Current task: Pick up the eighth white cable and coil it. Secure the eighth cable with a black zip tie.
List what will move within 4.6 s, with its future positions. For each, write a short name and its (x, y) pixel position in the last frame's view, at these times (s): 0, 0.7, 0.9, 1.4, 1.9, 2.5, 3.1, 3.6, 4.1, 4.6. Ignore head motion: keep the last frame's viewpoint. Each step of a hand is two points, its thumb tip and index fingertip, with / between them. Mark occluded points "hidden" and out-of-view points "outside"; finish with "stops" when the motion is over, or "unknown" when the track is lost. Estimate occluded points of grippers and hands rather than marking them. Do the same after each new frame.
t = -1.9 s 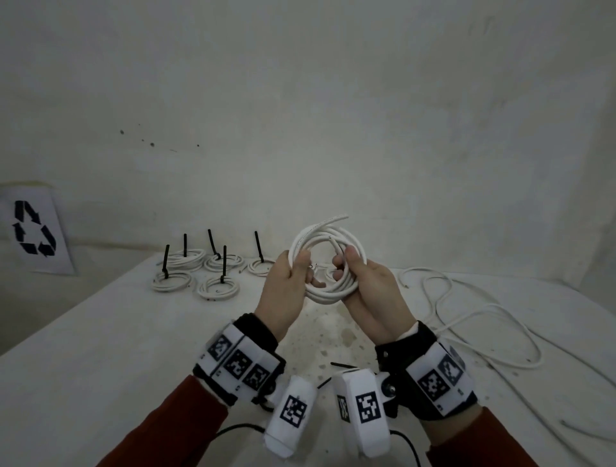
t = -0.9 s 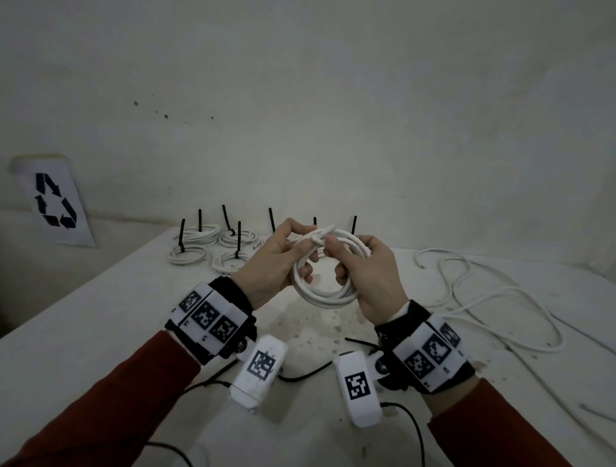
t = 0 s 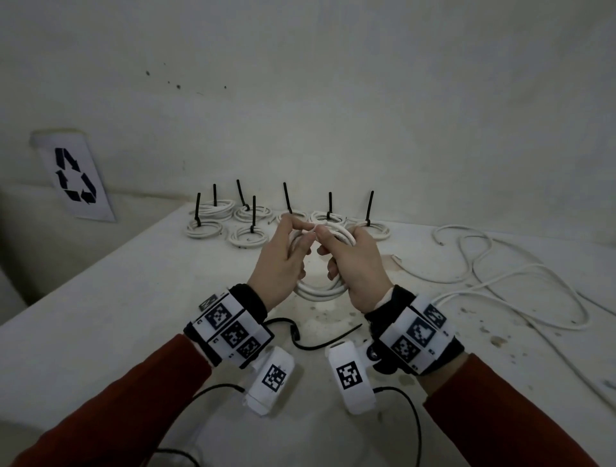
white cable: (322, 262) (266, 269) (265, 267) (283, 259) (305, 252) (322, 245) (371, 278) (368, 284) (366, 285) (363, 288)
black zip tie: (327, 343) (313, 349) (311, 348) (352, 324) (336, 325) (336, 258) (379, 228) (377, 223) stops
left hand: (312, 229)/(311, 231) (251, 238)/(250, 245) (250, 237)/(249, 243) (265, 230)/(264, 236) (291, 222)/(288, 229) (309, 213)/(309, 218) (369, 240)/(357, 244) (360, 247)/(345, 253) (359, 246)/(345, 250) (354, 249)/(341, 251)
right hand: (320, 224)/(329, 234) (285, 333)/(310, 328) (281, 343)/(302, 321) (338, 280)/(339, 281) (336, 333)/(345, 320) (341, 253)/(350, 249) (372, 221)/(376, 220) (371, 234)/(377, 224) (373, 236)/(380, 230) (378, 237)/(383, 237)

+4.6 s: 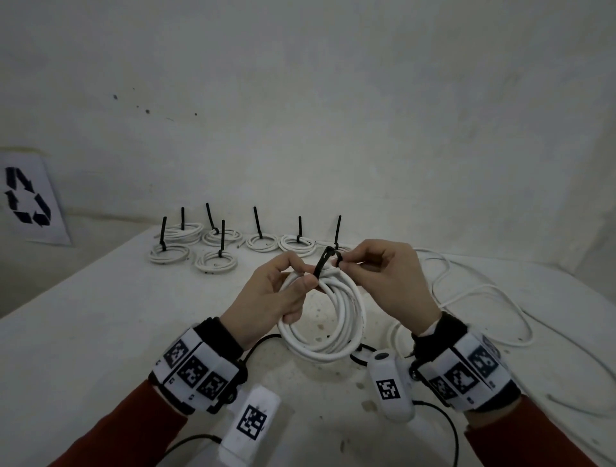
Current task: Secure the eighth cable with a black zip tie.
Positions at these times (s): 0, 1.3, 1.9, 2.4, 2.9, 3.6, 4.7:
white cable: (323, 316) (319, 316) (317, 320) (311, 306) (304, 294) (314, 287) (319, 282)
black zip tie: (326, 257) (329, 271) (334, 275) (333, 266) (326, 269) (337, 264) (335, 273)
left hand: (314, 277)/(302, 279) (319, 278)/(305, 284) (318, 284)/(305, 286) (323, 282)/(316, 284) (313, 267)/(305, 271) (318, 265)/(315, 267) (320, 280)/(325, 259)
right hand: (339, 265)/(343, 265) (333, 258)/(341, 267) (338, 263)/(332, 258) (339, 253)/(333, 255) (332, 265)/(326, 276) (344, 267)/(331, 270) (336, 272)/(330, 285)

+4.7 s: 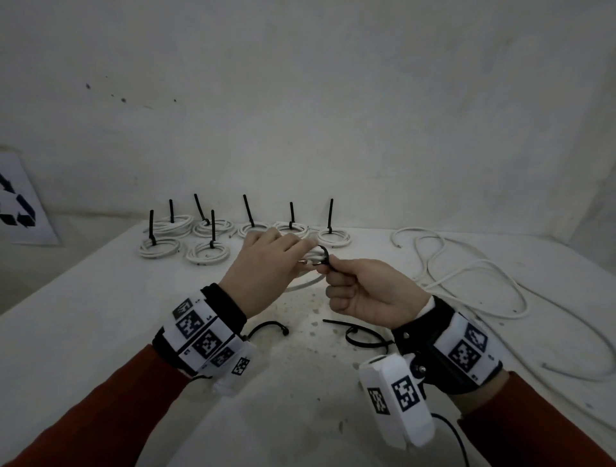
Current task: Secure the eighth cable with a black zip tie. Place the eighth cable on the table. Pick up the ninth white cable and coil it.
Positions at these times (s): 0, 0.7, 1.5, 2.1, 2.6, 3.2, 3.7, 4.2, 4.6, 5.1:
white cable: (308, 267) (309, 278) (286, 263) (255, 253) stops
black zip tie: (324, 257) (325, 267) (286, 231) (254, 228) (256, 235) stops
white cable: (481, 281) (481, 281) (481, 281) (481, 281) (481, 281) (481, 281) (493, 227) (470, 97) outside outside
left hand: (311, 265)/(315, 243) (296, 258)/(291, 268) (278, 236)/(272, 252) (250, 247)/(241, 254) (255, 256)/(237, 241) (374, 262)/(372, 255) (408, 229)/(407, 245) (296, 119)/(301, 129) (290, 148)/(279, 136) (314, 40)/(319, 62)
right hand: (327, 256)/(321, 270) (328, 266)/(319, 279) (302, 244)/(311, 242) (264, 251)/(262, 253) (270, 241)/(280, 244) (424, 294)/(432, 282) (427, 233)/(435, 238) (470, 174)/(487, 206) (448, 47)/(445, 65) (357, 54)/(363, 64)

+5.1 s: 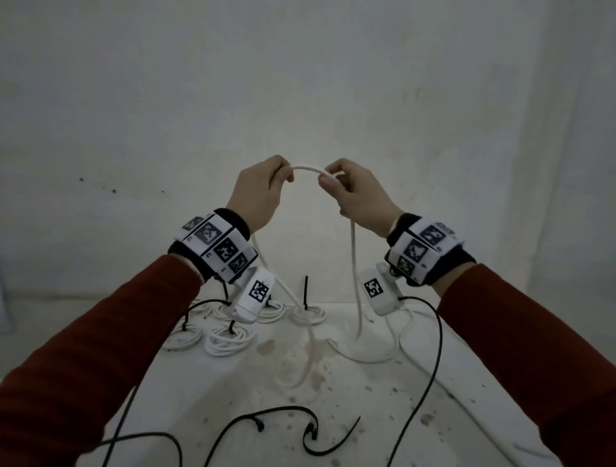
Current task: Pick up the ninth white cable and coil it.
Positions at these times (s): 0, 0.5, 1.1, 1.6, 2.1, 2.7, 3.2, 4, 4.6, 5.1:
white cable: (306, 168) (296, 196) (323, 231) (351, 326) (317, 285) (320, 214) (339, 244) (299, 260) (298, 257) (349, 231)
left hand: (286, 166)/(290, 180) (202, 141)/(205, 152) (197, 239)/(224, 233) (236, 291)/(259, 301) (206, 249)/(229, 243) (234, 223)/(259, 220) (242, 317)/(294, 285) (274, 231)/(287, 232) (272, 216)/(277, 245) (290, 272)/(297, 280)
right hand: (319, 176)/(324, 182) (386, 251)/(387, 271) (449, 197)/(434, 182) (368, 220)/(363, 220) (320, 286)/(318, 297) (356, 202)/(373, 239) (407, 175)/(391, 190) (320, 223)/(320, 283) (320, 230)/(299, 257) (382, 210)/(385, 226)

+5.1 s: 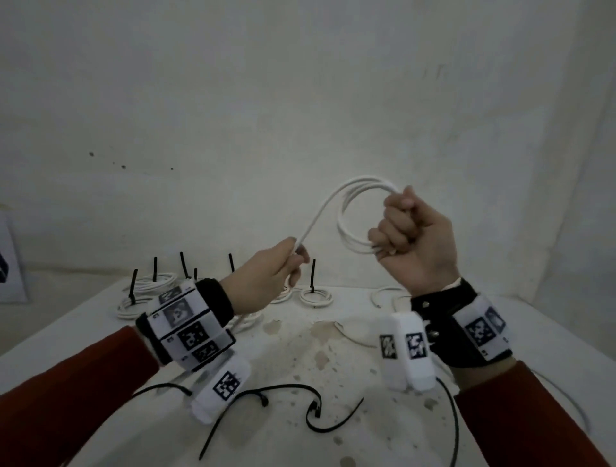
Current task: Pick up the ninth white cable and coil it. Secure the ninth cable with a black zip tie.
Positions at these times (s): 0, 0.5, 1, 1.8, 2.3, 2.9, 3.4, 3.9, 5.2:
white cable: (361, 212) (370, 235) (303, 257) (301, 256) (299, 276) (251, 326) (185, 346) (211, 325) (317, 341)
black zip tie: (229, 404) (229, 404) (229, 404) (229, 404) (229, 404) (229, 404) (225, 408) (268, 378) (323, 289)
left hand: (299, 252)/(306, 260) (266, 296)/(291, 286) (282, 246)/(291, 244) (282, 224)/(289, 249) (287, 238)/(292, 260) (239, 295)/(242, 313) (180, 312)/(170, 336) (211, 292)/(206, 309) (327, 308)/(321, 329)
right hand: (398, 189)/(401, 205) (415, 180)/(414, 179) (289, 260)/(288, 270) (330, 219)/(320, 255) (319, 234)/(312, 260) (272, 312)/(267, 328) (275, 391)/(259, 397) (264, 351)/(263, 352) (323, 297)/(325, 292)

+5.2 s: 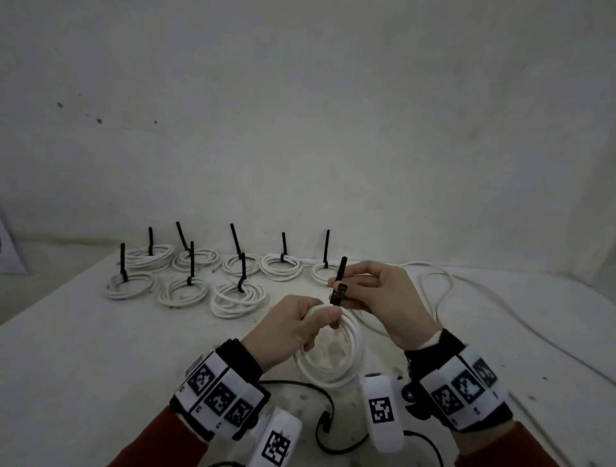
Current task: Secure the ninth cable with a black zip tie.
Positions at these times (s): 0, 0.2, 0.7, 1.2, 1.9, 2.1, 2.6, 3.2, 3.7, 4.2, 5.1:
white cable: (330, 347) (323, 337) (322, 335) (319, 334) (299, 300) (293, 286) (275, 292) (291, 294) (310, 279) (312, 283) (323, 271)
black zip tie: (339, 284) (315, 279) (296, 282) (287, 290) (263, 270) (265, 274) (251, 294) (250, 275) (291, 249) (284, 253) (297, 244)
left hand: (343, 305)/(335, 329) (326, 284)/(326, 322) (321, 273)/(322, 317) (327, 278)/(320, 313) (310, 271)/(304, 283) (308, 273)/(293, 270) (280, 264)/(274, 282) (275, 254)/(285, 273) (280, 264)/(298, 265) (287, 282)/(304, 271) (289, 280)/(300, 272)
right hand: (338, 286)/(340, 279) (332, 288)/(339, 284) (333, 279)/(334, 276) (330, 279)/(332, 276) (330, 269)/(332, 269) (324, 270)/(314, 297) (287, 302)/(289, 325) (302, 295)/(299, 280) (333, 282)/(325, 275) (333, 283)/(322, 277) (337, 272)/(340, 262)

